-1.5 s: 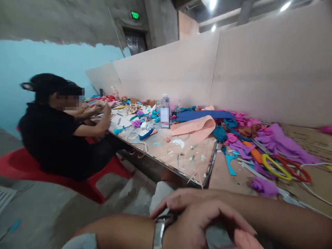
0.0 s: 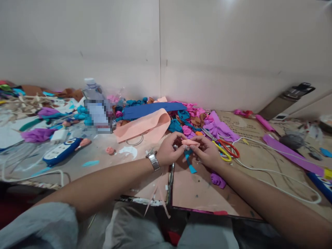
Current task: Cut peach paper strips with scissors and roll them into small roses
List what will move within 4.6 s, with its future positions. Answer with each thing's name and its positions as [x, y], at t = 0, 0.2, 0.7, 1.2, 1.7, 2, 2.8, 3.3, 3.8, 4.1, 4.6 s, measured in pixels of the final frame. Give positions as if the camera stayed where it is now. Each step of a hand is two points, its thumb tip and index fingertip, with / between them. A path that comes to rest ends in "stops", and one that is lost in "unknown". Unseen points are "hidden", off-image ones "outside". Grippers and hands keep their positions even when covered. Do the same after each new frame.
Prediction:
small peach paper strip: [190, 143] [191, 145] [192, 144] [192, 145] [191, 148] [192, 148] [191, 148] [190, 148] [190, 145] [190, 138] [186, 134]
left hand: [186, 146]/[186, 140] [186, 147]/[188, 141] [190, 147]/[188, 141] [191, 146]/[188, 143] [193, 150]/[191, 144] [192, 148]/[190, 144] [193, 149]/[192, 146] [194, 153]/[192, 147] [192, 146]/[191, 143] [188, 140]/[186, 138] [184, 135]/[180, 134]
right hand: [191, 145]/[190, 141] [192, 148]/[191, 144] [190, 145]/[188, 144] [192, 147]/[191, 145] [194, 150]/[192, 147] [192, 153]/[190, 145] [195, 149]/[192, 147] [196, 148]/[194, 148] [199, 146]/[195, 145] [206, 142]/[200, 139] [199, 145]/[196, 144]

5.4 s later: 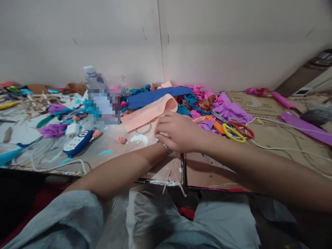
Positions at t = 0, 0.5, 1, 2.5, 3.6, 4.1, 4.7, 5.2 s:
small peach paper strip: hidden hidden [197, 121] hidden hidden hidden [273, 187] [218, 152]
thin white tape roll: [143, 128] [142, 133] [203, 114] [178, 162] [210, 131] [207, 131] [208, 123] [215, 132]
right hand: [156, 136]/[158, 137] [148, 138]/[147, 141] [212, 119]/[209, 129] [188, 175]/[184, 179] [207, 139]/[194, 141] [211, 136]/[197, 139] [216, 123]/[223, 139] [220, 134]/[225, 140]

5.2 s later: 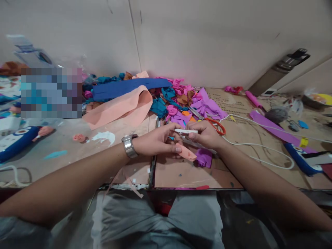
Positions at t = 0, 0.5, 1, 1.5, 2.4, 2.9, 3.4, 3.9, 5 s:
small peach paper strip: [186, 153] [186, 142] [183, 140] [179, 146] [167, 139] [167, 139] [167, 139] [167, 139] [176, 128]
thin white tape roll: [186, 131] [177, 129] [176, 126] [177, 121] [170, 122] [167, 118] [167, 118] [167, 120] [161, 121]
left hand: [183, 152]/[188, 135] [183, 142]/[181, 127] [181, 140]/[180, 124] [176, 146]/[181, 142] [172, 127]/[172, 127] [170, 122]/[173, 122] [171, 121]/[174, 122] [169, 116]/[170, 122] [166, 126]/[173, 114]
right hand: [188, 134]/[196, 140] [180, 134]/[181, 124] [181, 133]/[178, 123] [183, 125]/[183, 119] [175, 123]/[171, 117] [173, 118]/[170, 116] [175, 120]/[172, 121] [176, 120]/[172, 123] [173, 129]/[178, 104]

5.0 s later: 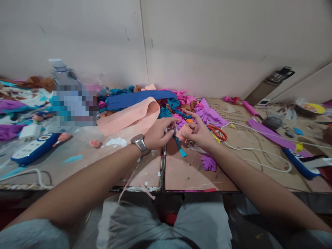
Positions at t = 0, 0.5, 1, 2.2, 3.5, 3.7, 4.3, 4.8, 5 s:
small peach paper strip: [184, 133] [180, 132] [181, 129] [180, 131] [180, 132] [181, 131] [180, 131] [179, 129] [178, 128]
left hand: [174, 132]/[180, 121] [183, 137]/[186, 129] [183, 130]/[179, 128] [184, 130]/[181, 131] [183, 131]/[182, 128] [184, 131]/[183, 128] [184, 132]/[183, 129] [184, 129]/[179, 128] [184, 128]/[181, 124]
right hand: [181, 135]/[185, 113] [184, 128]/[186, 116] [181, 135]/[188, 111] [182, 140]/[187, 115] [182, 137]/[184, 118] [183, 135]/[184, 117] [186, 133]/[184, 121] [182, 136]/[182, 120] [183, 133]/[182, 121]

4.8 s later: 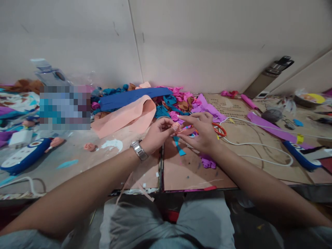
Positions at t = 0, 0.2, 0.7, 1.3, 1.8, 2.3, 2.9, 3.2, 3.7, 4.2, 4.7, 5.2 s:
left hand: [181, 127]/[176, 126] [180, 127]/[178, 122] [179, 129]/[182, 127] [180, 134]/[178, 131] [180, 131]/[178, 130] [179, 130]/[180, 128] [180, 133]/[182, 130] [180, 131]/[181, 130] [181, 132]/[181, 129] [182, 136]/[181, 131] [180, 134]/[184, 129] [180, 132]/[181, 128]
right hand: [179, 134]/[179, 117] [181, 131]/[178, 118] [182, 129]/[180, 117] [183, 132]/[178, 119] [182, 133]/[177, 121] [182, 134]/[177, 124] [182, 133]/[178, 124] [183, 134]/[176, 124] [182, 133]/[178, 124] [182, 133]/[178, 124] [182, 132]/[179, 122] [183, 131]/[180, 121]

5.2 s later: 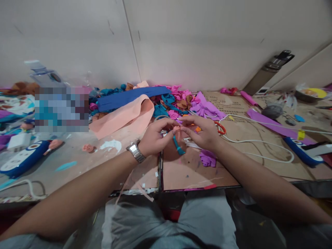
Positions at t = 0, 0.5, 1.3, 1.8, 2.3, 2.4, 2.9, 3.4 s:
small peach paper strip: [177, 130] [176, 127] [177, 131] [178, 132] [180, 132] [180, 133] [182, 138] [179, 138]
left hand: [178, 131]/[180, 127] [179, 130]/[177, 119] [181, 135]/[180, 112] [183, 138]/[180, 111] [182, 134]/[180, 129] [182, 135]/[182, 130] [185, 137]/[185, 135] [181, 130]/[180, 128]
right hand: [181, 129]/[178, 120] [180, 130]/[179, 118] [178, 134]/[180, 112] [177, 136]/[182, 109] [180, 134]/[183, 109] [180, 134]/[181, 110] [178, 139]/[178, 116] [179, 133]/[181, 112]

